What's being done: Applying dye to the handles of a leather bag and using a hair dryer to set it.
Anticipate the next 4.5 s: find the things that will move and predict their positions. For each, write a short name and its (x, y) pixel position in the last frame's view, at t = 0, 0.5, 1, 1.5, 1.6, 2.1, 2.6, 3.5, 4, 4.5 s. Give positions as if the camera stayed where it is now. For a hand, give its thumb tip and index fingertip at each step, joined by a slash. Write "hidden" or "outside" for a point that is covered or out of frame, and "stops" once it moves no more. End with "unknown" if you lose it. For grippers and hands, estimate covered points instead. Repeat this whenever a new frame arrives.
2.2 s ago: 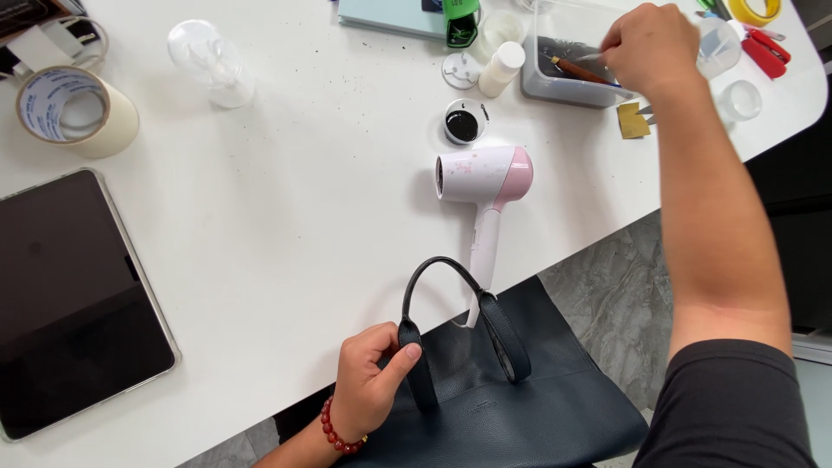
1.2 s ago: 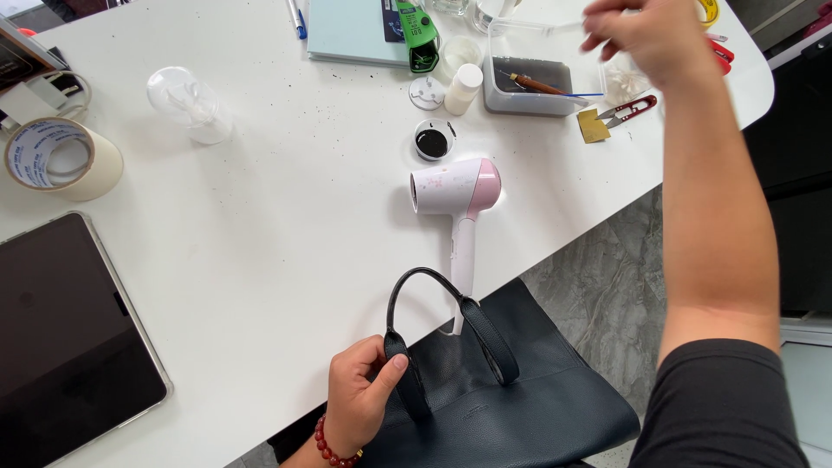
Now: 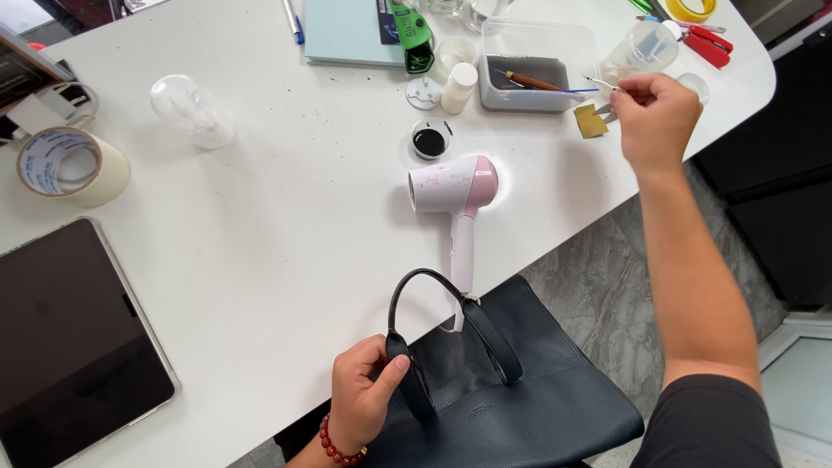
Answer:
dark leather handbag: (491, 394) (489, 396) (480, 396) (462, 414) (465, 411) (452, 417) (437, 417) (430, 417) (437, 422) (454, 416)
pink and white hair dryer: (459, 203) (459, 203) (459, 203) (459, 203) (459, 203) (459, 203) (459, 203) (459, 203) (459, 203) (452, 183)
white cotton swab: (602, 85) (446, 112) (412, 117) stops
left hand: (405, 355)/(389, 376) (404, 367)/(390, 382) (395, 367)/(388, 384) (402, 367)/(389, 386) (403, 370)/(390, 390) (380, 387)/(395, 392) (367, 381)/(378, 395) (375, 422)/(366, 425) (390, 416)/(378, 410) (392, 366)/(384, 374)
right hand: (615, 96)/(617, 86) (467, 120)/(471, 117) (475, 126)/(476, 116) (482, 316)/(474, 297) (483, 338)/(483, 331) (490, 357)/(495, 378) (491, 349)/(507, 380) (483, 381)/(497, 384) (468, 386)/(481, 381) (442, 222)/(472, 215)

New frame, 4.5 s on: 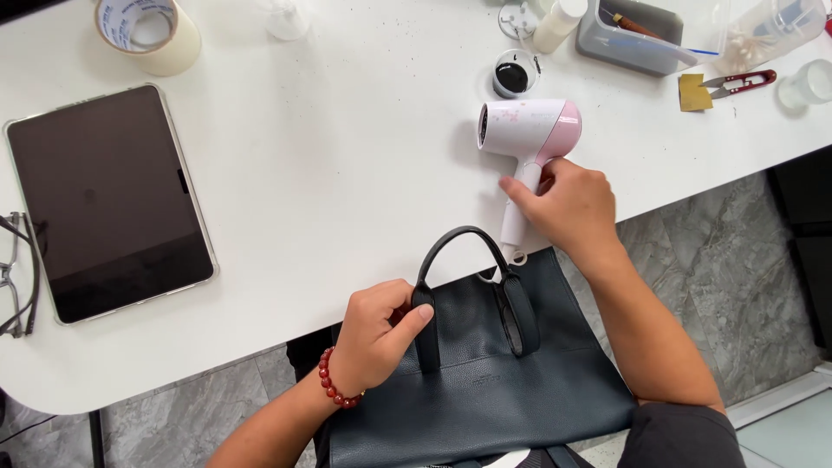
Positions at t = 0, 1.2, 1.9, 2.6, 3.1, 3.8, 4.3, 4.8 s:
dark leather handbag: (478, 374) (472, 363) (473, 360) (473, 361) (472, 365) (476, 359) stops
pink and white hair dryer: (530, 143) (501, 213) (474, 211) (484, 197) (457, 220) (485, 185) (567, 185) (567, 225)
left hand: (427, 310)/(416, 316) (428, 289)/(422, 292) (428, 297)/(421, 299) (428, 292)/(421, 292) (433, 328)/(418, 322) (428, 321)/(420, 318) (429, 323)/(420, 321) (420, 311)/(409, 316)
right hand: (508, 182)/(539, 183) (555, 245)/(546, 197) (508, 217)/(533, 181) (507, 221)/(527, 187) (497, 232)/(503, 194) (508, 204)/(526, 166) (588, 211)/(615, 165) (594, 232)/(622, 186)

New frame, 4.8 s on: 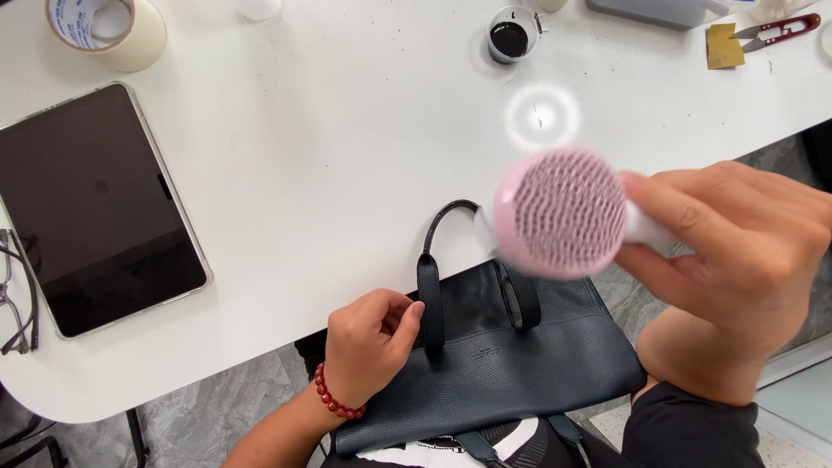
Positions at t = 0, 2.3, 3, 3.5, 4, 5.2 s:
dark leather handbag: (481, 348) (481, 350) (478, 352) (463, 367) (469, 358) (477, 357)
pink and white hair dryer: (566, 216) hidden hidden (577, 329) (601, 230) (469, 227)
left hand: (419, 305)/(408, 310) (439, 340)/(436, 344) (439, 339)/(431, 348) (437, 338)/(427, 348) (426, 329)/(423, 329) (427, 315)/(421, 307)

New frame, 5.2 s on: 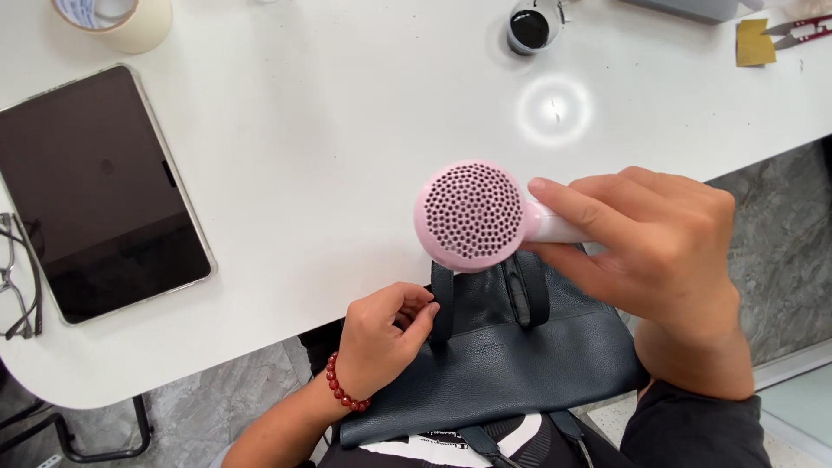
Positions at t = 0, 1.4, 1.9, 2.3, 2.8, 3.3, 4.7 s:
dark leather handbag: (484, 351) (484, 346) (483, 348) (473, 356) (527, 327) (534, 321) (507, 268)
pink and white hair dryer: (482, 218) (553, 188) (609, 161) (603, 173) (617, 155) (601, 131) (582, 147)
left hand: (434, 306)/(429, 298) (380, 428)/(416, 390) (380, 428)/(403, 402) (374, 460)/(388, 443) (509, 368)/(500, 344) (530, 295)/(534, 249) (523, 331)/(532, 314)
right hand: (530, 216)/(545, 169) (590, 214)/(616, 161) (615, 199)/(658, 154) (589, 206)/(621, 192) (613, 202)/(649, 165) (606, 190)/(646, 140) (538, 308)/(552, 293)

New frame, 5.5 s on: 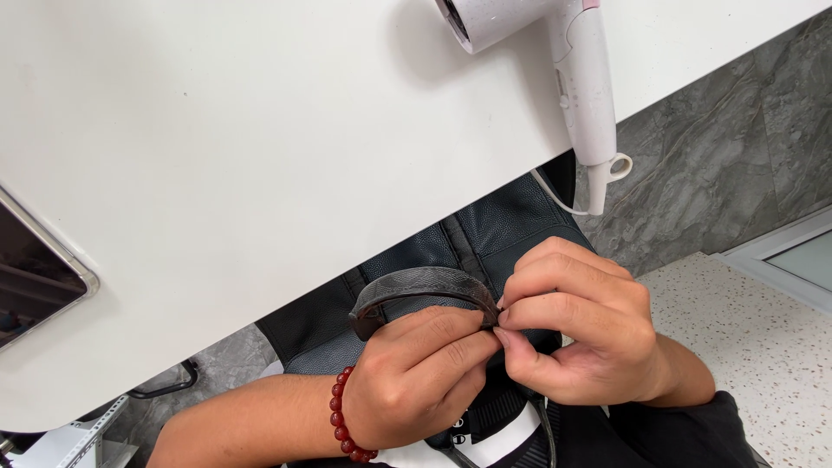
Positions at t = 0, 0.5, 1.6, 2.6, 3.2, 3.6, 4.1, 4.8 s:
dark leather handbag: (449, 263) (449, 263) (444, 263) (470, 272) (462, 271) (458, 272) (438, 272) (417, 273)
left hand: (482, 350)/(491, 332) (482, 343)/(491, 332) (475, 337)/(487, 326) (466, 334)/(465, 347) (474, 333)/(470, 345) (474, 333)/(468, 348) (474, 336)/(472, 344) (463, 337)/(457, 342)
right hand: (498, 326)/(511, 319) (505, 328)/(515, 315) (519, 320)/(521, 307) (504, 335)/(520, 319) (505, 329)/(514, 327) (503, 331)/(515, 326) (507, 316)/(518, 308) (503, 306)/(513, 298)

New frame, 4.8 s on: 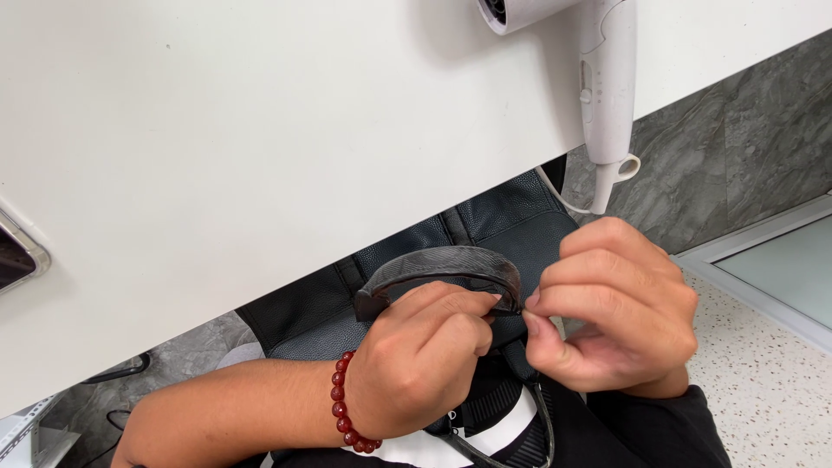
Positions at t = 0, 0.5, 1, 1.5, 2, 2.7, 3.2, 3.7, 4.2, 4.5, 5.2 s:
dark leather handbag: (435, 260) (469, 264) (464, 263) (454, 267) (440, 267) (429, 274) (416, 287) (430, 318) (439, 326) (452, 361) outside
left hand: (480, 330)/(476, 335) (484, 325)/(473, 341) (488, 348)/(478, 352) (487, 343)/(464, 364) (487, 378)/(460, 373) (478, 346)/(470, 362) (486, 330)/(466, 324) (373, 258)/(323, 224) (383, 273)/(336, 199) (395, 296)/(344, 220) (321, 287)/(261, 182)
right hand: (526, 301)/(542, 294) (511, 343)/(525, 322) (510, 344)/(527, 334) (515, 348)/(533, 340) (504, 375)/(525, 367) (514, 336)/(516, 297) (496, 282)/(485, 264) (501, 274)/(486, 262) (543, 356)/(519, 326) (512, 379)/(502, 363) outside

